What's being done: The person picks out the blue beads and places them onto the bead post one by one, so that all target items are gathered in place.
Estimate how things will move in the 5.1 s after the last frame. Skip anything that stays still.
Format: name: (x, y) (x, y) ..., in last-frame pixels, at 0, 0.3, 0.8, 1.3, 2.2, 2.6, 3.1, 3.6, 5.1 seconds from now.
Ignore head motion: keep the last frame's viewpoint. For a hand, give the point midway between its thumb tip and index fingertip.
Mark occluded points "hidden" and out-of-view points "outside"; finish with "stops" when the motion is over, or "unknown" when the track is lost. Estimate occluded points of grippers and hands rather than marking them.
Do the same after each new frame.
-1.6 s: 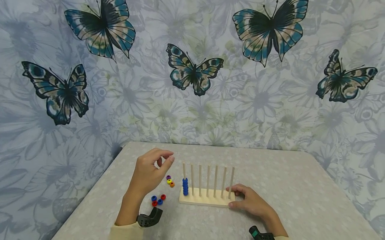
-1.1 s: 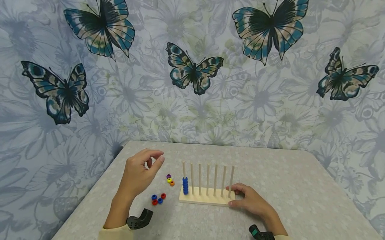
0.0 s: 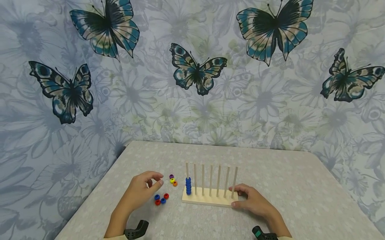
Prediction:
blue bead: (163, 201) (163, 201) (163, 201) (163, 201) (164, 201) (165, 200) (164, 194) (163, 185) (156, 149)
left hand: (159, 179) (160, 189) (161, 201) (161, 202) (161, 203) (161, 202) (161, 195) (160, 186) (146, 156)

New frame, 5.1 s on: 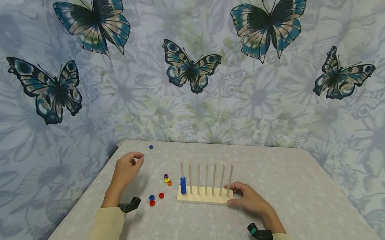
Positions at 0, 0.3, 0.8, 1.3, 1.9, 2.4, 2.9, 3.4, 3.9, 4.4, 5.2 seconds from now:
blue bead: (151, 147) (151, 147) (151, 147) (151, 147) (151, 147) (150, 150) (149, 150) (149, 149) (149, 138) (154, 131) (164, 146)
left hand: (139, 157) (137, 152) (136, 143) (143, 142) (143, 147) (145, 150) (146, 151) (144, 148) (146, 139) (150, 131) (162, 147)

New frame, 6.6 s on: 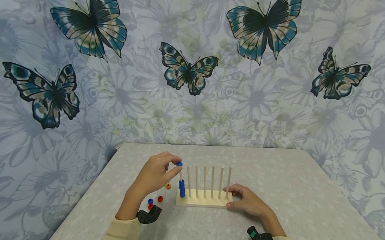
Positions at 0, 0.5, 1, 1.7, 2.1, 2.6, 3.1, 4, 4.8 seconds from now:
blue bead: (179, 164) (180, 167) (181, 178) stops
left hand: (177, 166) (177, 167) (166, 162) (142, 176) (143, 185) (145, 192) (143, 199) (146, 202) (147, 203)

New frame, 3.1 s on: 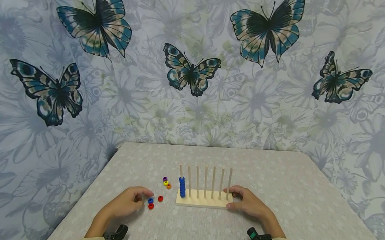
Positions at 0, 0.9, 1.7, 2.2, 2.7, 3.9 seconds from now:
blue bead: (150, 201) (150, 201) (150, 201) (150, 201) (149, 200) (159, 173)

